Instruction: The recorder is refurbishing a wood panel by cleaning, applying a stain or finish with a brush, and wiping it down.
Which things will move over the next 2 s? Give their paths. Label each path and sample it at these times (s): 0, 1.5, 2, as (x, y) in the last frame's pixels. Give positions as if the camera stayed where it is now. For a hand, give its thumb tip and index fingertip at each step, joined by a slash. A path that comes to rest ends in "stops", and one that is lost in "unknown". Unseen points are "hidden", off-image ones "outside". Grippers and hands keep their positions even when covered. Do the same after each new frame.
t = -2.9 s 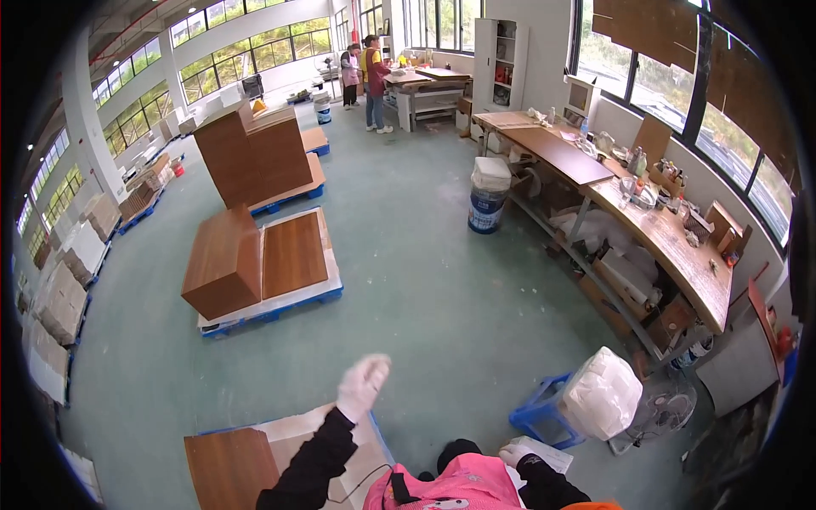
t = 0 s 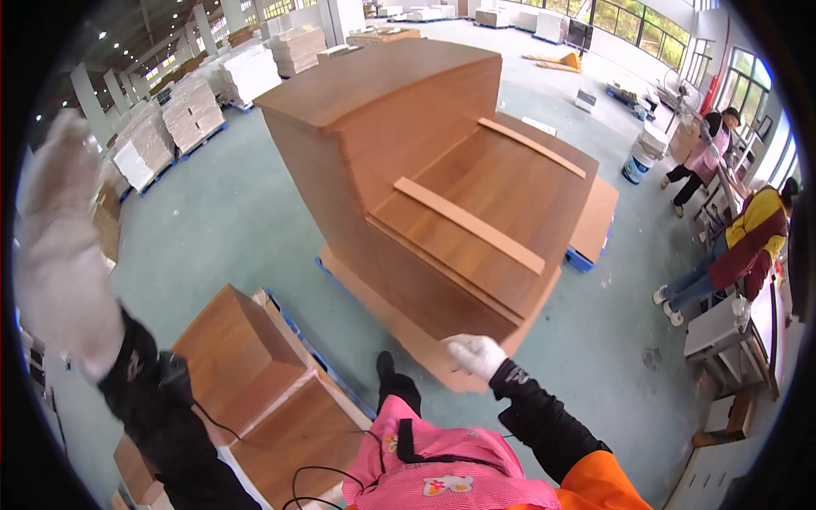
right hand: (453, 347)/(446, 347) (398, 121)/(396, 133) (383, 130)/(403, 139)

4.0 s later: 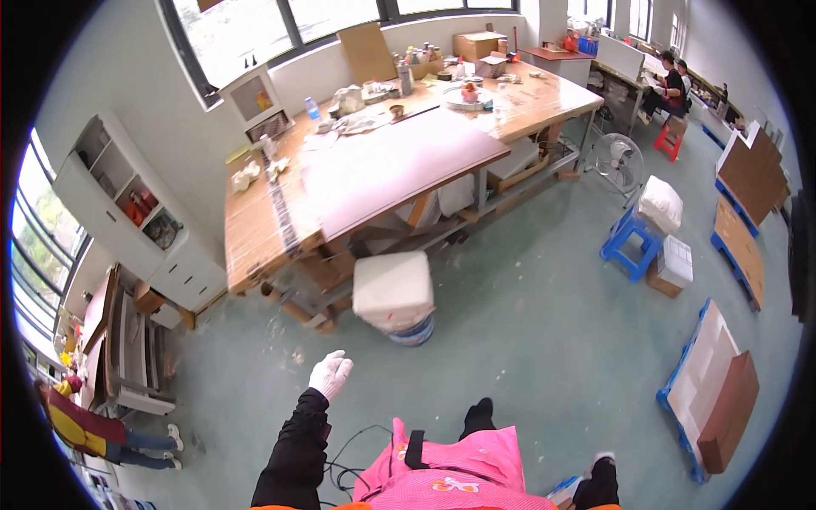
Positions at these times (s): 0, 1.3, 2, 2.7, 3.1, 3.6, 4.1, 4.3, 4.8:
brown wood-grain panel: (398, 166) (395, 168) (395, 181) (397, 197) (392, 196) (387, 198) stops
left hand: (348, 362)/(349, 362) (302, 258)/(303, 268) (307, 291)/(315, 317) (321, 266)/(332, 289) (319, 271)/(334, 287) (321, 267)/(334, 289) (325, 264)/(338, 283) stops
right hand: (586, 457)/(593, 444) (499, 166)/(505, 166) (525, 169)/(531, 173) (431, 204)/(421, 201) (431, 206)/(418, 206) (435, 212)/(419, 209) (392, 271)/(370, 268) (390, 267)/(369, 262) (389, 258)/(375, 255)

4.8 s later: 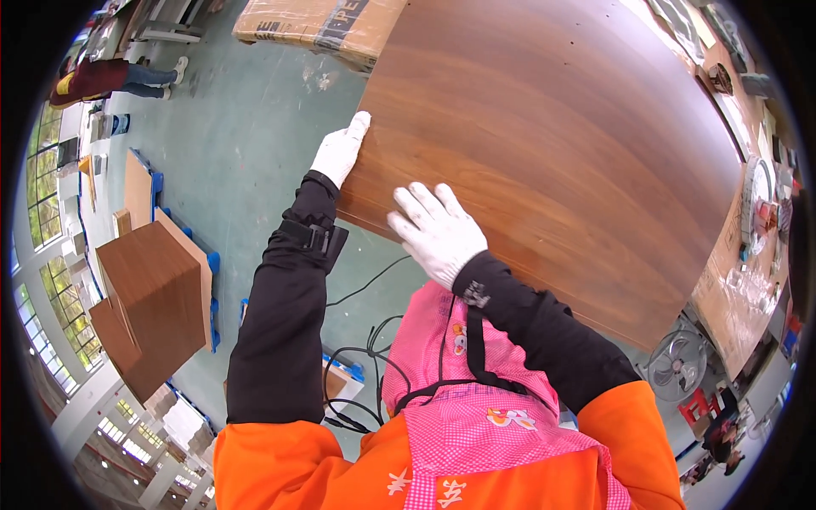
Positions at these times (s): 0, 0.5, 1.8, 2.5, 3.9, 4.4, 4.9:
brown wood-grain panel: (538, 156) (563, 151) (707, 348) (712, 356) (725, 310) stops
small metal scraper blade: hidden hidden hidden (751, 282) (744, 273) (747, 375) (741, 366)
left hand: (366, 113)/(363, 144) (343, 96)/(350, 115) (746, 306)/(740, 285) (747, 302)/(737, 299) (731, 268)/(733, 269) (740, 366)/(742, 361) (745, 306)/(753, 294)
right hand: (409, 239)/(400, 216) (653, 316)/(661, 315) (630, 456)/(630, 456) (663, 464)/(652, 464) (742, 366)/(742, 364) (739, 364)/(737, 360) (729, 360)/(733, 357)

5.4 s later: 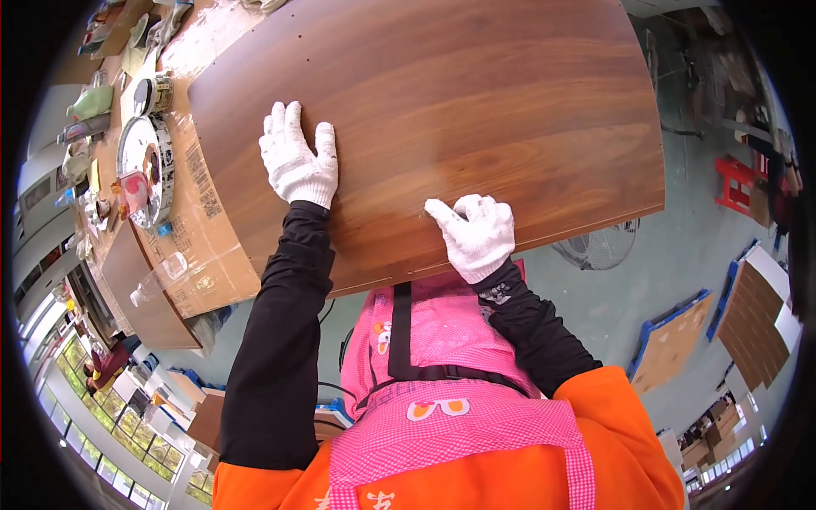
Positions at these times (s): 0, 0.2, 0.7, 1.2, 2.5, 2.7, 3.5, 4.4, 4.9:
small metal scraper blade: (427, 213) (426, 216) (427, 213) (429, 212) (429, 231) (416, 232) stops
right hand: (449, 222)/(433, 205) (452, 225)/(431, 208) (447, 223)/(434, 206) (447, 224)/(435, 207) (441, 241)/(438, 218) (446, 235)/(434, 217) stops

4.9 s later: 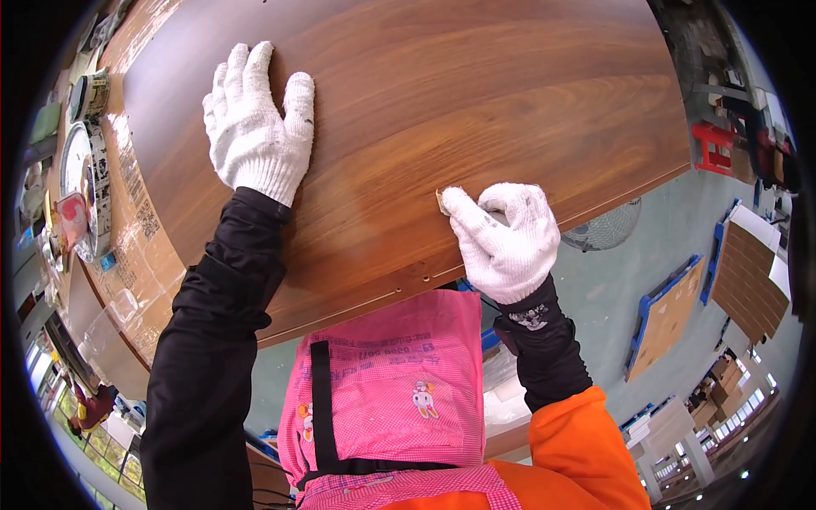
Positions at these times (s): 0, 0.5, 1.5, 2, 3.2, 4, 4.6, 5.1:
small metal scraper blade: (442, 201) (442, 201) (560, 152) (338, 258) (621, 108) (618, 105) (622, 106) (572, 103)
clear plastic bottle with white cap: (108, 321) (108, 321) (108, 321) (107, 325) (393, 253) (381, 263) (299, 226) (108, 266)
right hand: (462, 220)/(450, 196) (461, 217)/(452, 196) (555, 169)/(553, 147) (366, 261)/(354, 260) (613, 111)/(603, 113) (609, 109)/(602, 111) (614, 114)/(602, 113) (573, 120)/(580, 105)

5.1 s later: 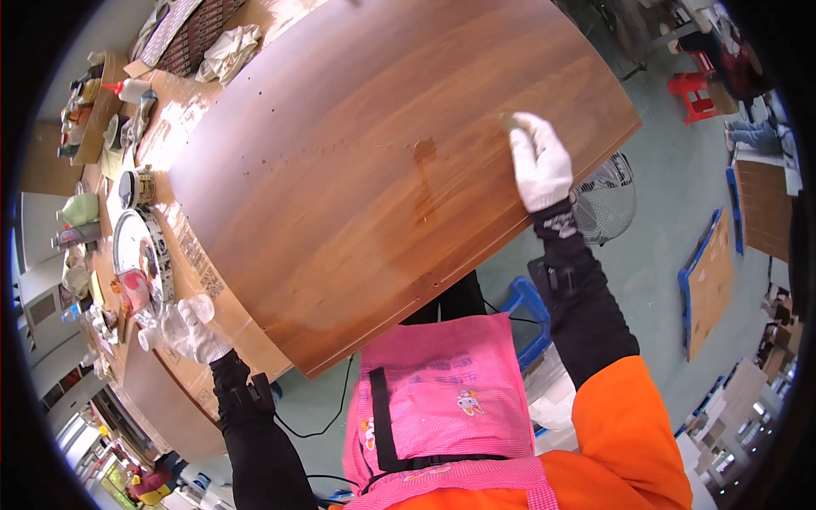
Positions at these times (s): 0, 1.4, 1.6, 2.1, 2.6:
small metal scraper blade: (509, 122) (441, 219) (435, 219) (438, 226) (446, 219)
left hand: (181, 307)/(167, 311) (234, 351)/(221, 347) (271, 249)/(290, 239) (262, 143)/(294, 133) (296, 170)/(340, 171)
right hand: (513, 135)/(516, 121) (460, 224)/(448, 205) stops

